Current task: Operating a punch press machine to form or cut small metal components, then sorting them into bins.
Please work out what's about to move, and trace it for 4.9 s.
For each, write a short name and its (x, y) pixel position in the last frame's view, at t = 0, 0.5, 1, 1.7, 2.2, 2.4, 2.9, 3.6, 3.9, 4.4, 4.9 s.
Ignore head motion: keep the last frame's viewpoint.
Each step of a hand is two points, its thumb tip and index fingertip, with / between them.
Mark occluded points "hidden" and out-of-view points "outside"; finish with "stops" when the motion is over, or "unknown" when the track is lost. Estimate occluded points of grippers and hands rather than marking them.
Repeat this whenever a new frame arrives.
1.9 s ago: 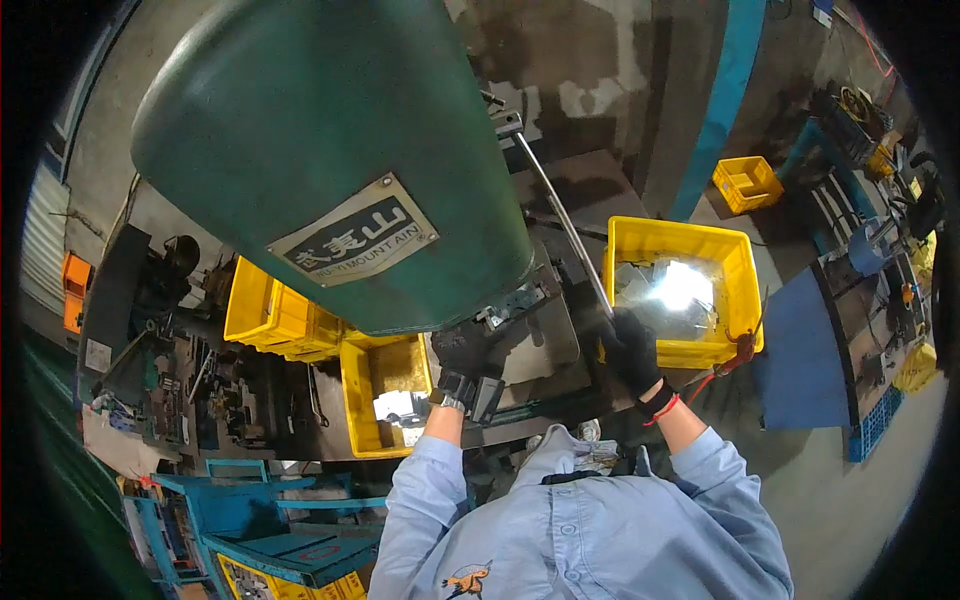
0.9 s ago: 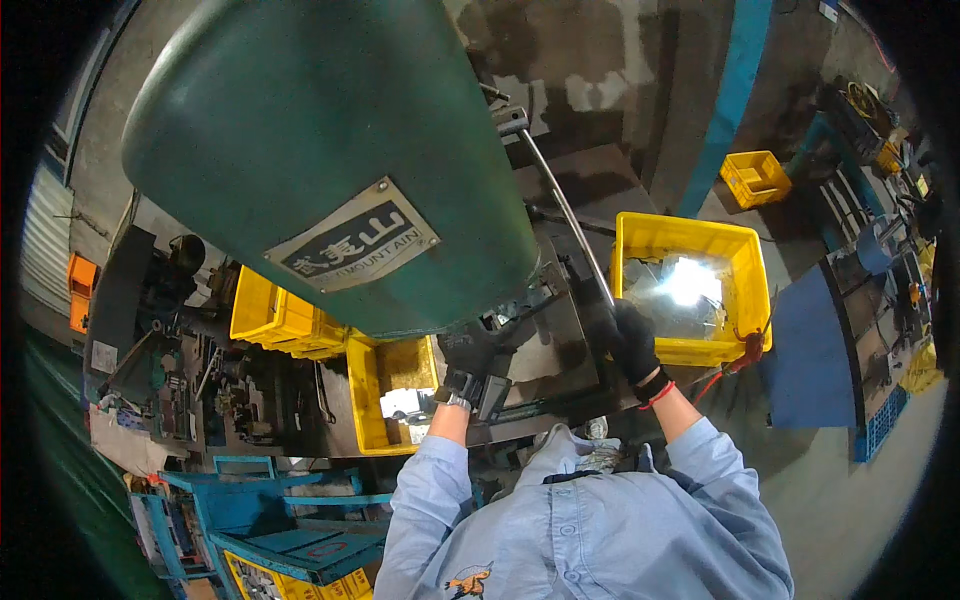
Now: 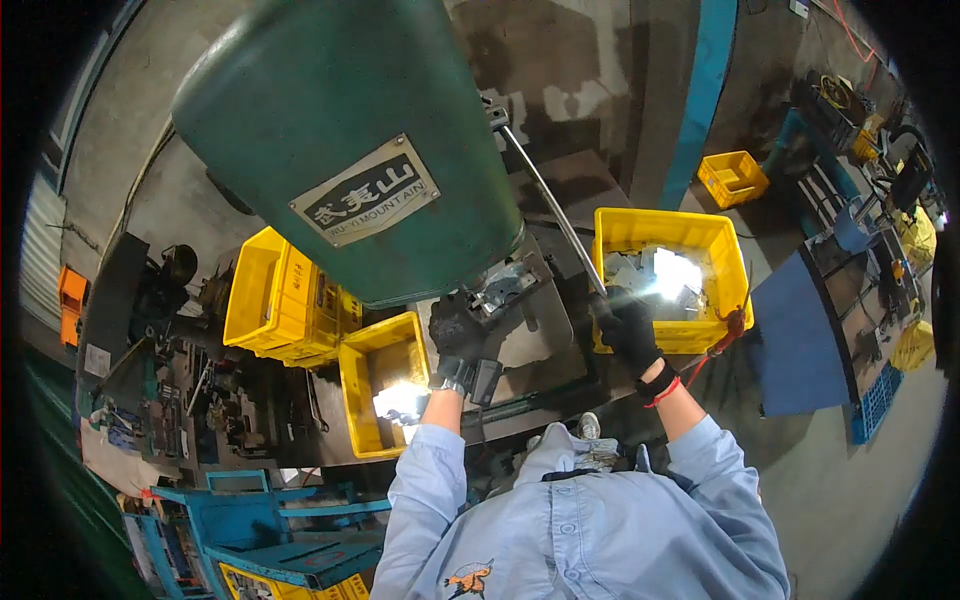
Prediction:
left hand: (509, 320)/(467, 297) (508, 315)/(471, 289) (503, 314)/(468, 292) (486, 314)/(456, 292) (486, 314)/(457, 289) (476, 317)/(450, 296) (482, 317)/(451, 292) (471, 314)/(445, 299) (483, 312)/(454, 294) (484, 313)/(456, 296) (484, 313)/(450, 287)
right hand: (599, 306)/(593, 304) (602, 307)/(596, 301) (610, 318)/(613, 311) (607, 321)/(604, 310) (605, 316)/(607, 309) (601, 316)/(602, 308) (606, 318)/(604, 305) (598, 316)/(598, 310) (600, 314)/(600, 308) (599, 313)/(599, 307) (597, 304)/(591, 304)

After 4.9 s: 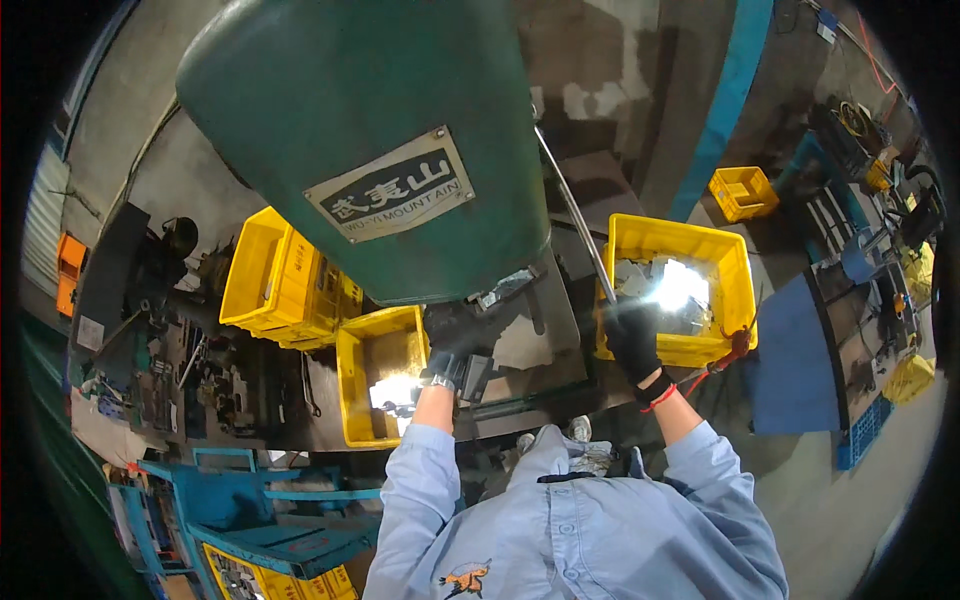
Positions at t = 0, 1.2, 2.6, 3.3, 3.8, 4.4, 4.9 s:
steel feed lever with black knob: (579, 219) (575, 217) (592, 228) (598, 233) (586, 229) (579, 221) (577, 219)
left hand: (493, 311)/(461, 281) (502, 316)/(466, 286) (505, 310)/(474, 285) (511, 311)/(497, 290) (493, 293)/(479, 280) stops

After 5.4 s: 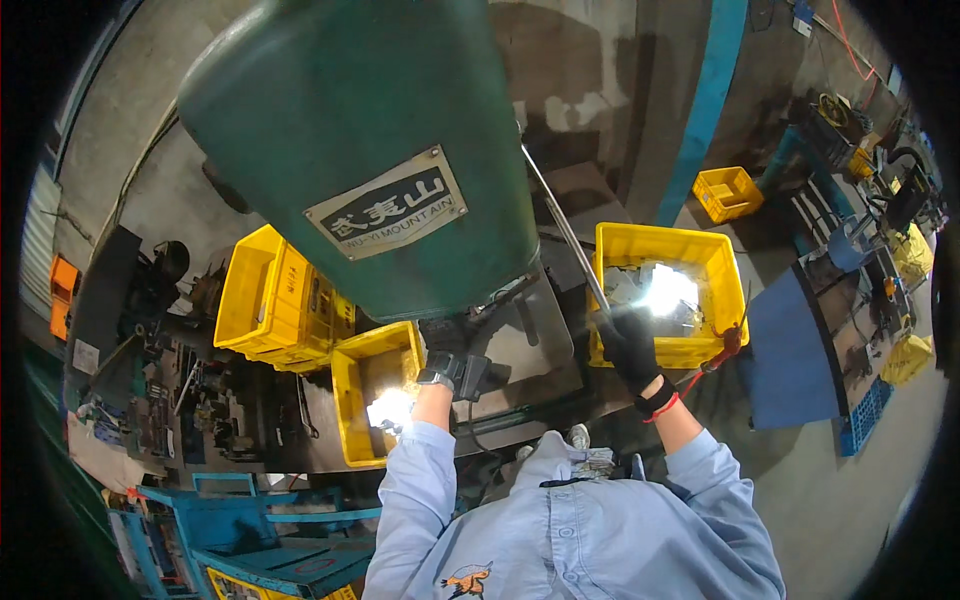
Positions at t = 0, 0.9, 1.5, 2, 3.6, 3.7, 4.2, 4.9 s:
steel feed lever with black knob: (569, 232) (593, 246) (594, 249) (581, 232) (559, 234) (547, 230) (574, 229) (593, 251)
dark jig with shiny metal plate: (499, 297) (503, 293) (486, 311) (492, 312) (478, 306) (467, 306) (482, 306) (484, 302)
left hand: (487, 307)/(465, 298) (505, 318)/(475, 292) (480, 331)/(449, 294) (477, 332)/(453, 314) (516, 286)/(497, 262) (505, 286)/(485, 262) (465, 324)/(443, 311) (480, 325)/(447, 309)
right hand: (604, 322)/(597, 319) (619, 330)/(620, 335) (614, 331)/(618, 333) (603, 338)/(602, 328) (581, 312)/(581, 298) (578, 310)/(576, 300) (600, 321)/(600, 319) (612, 320)/(610, 326)

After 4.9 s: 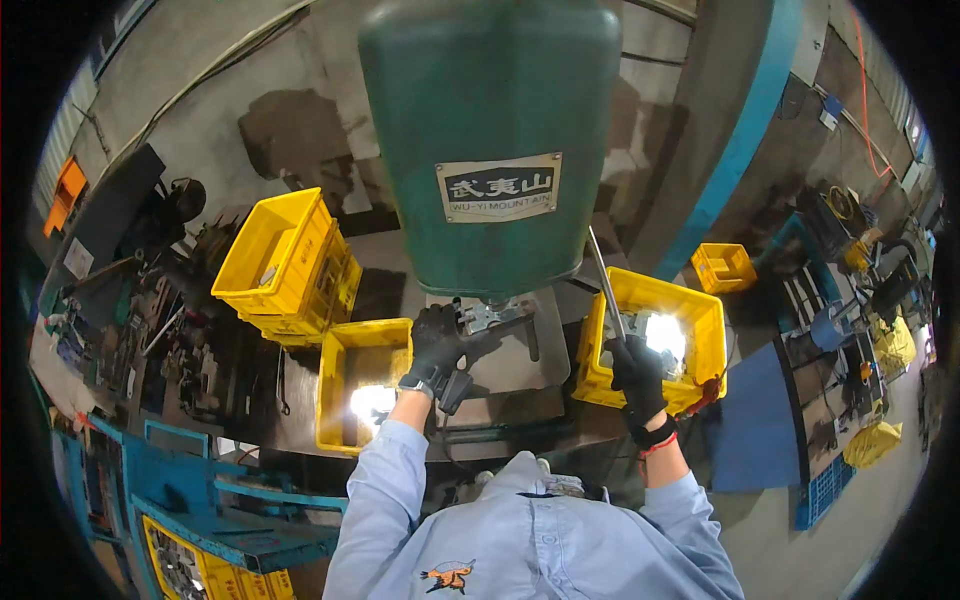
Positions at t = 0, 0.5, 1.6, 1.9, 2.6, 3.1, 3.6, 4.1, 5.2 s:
steel feed lever with black knob: (606, 285) (611, 284) (608, 292) (609, 291) (600, 291) (594, 285) (594, 283) (588, 276) (604, 282)
dark jig with shiny metal plate: (492, 316) (490, 318) (478, 326) (482, 328) (476, 328) (473, 331) (476, 332) (479, 322) (482, 320)

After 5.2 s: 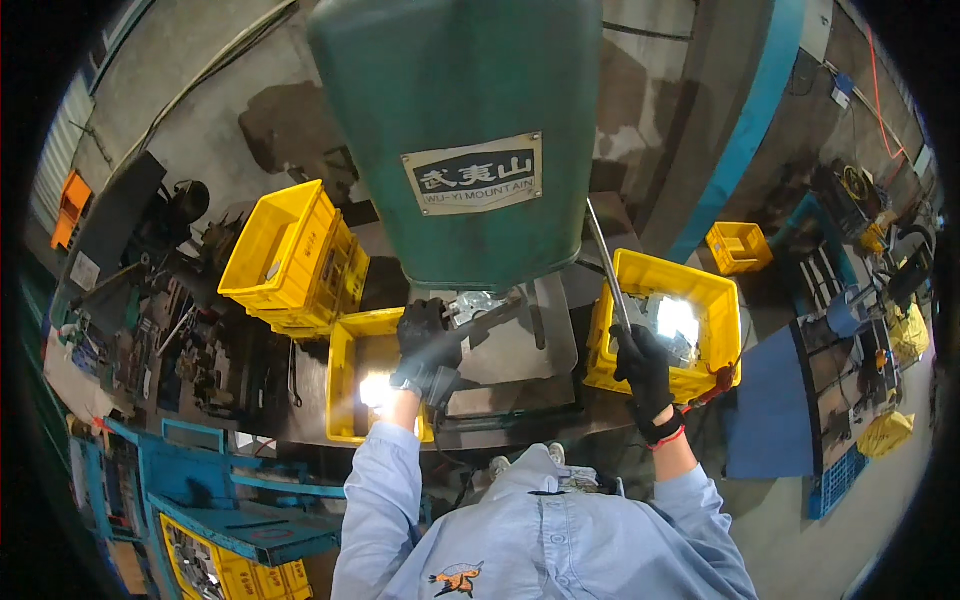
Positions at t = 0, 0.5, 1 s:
steel feed lever with black knob: (609, 267) (626, 281) (636, 294)
dark jig with shiny metal plate: (482, 309) (485, 311) (498, 343)
left hand: (469, 329)/(441, 307) (485, 347)/(454, 317) (446, 361)/(422, 331)
right hand: (619, 338)/(613, 335) (668, 353)/(638, 347) (542, 365)/(532, 323)

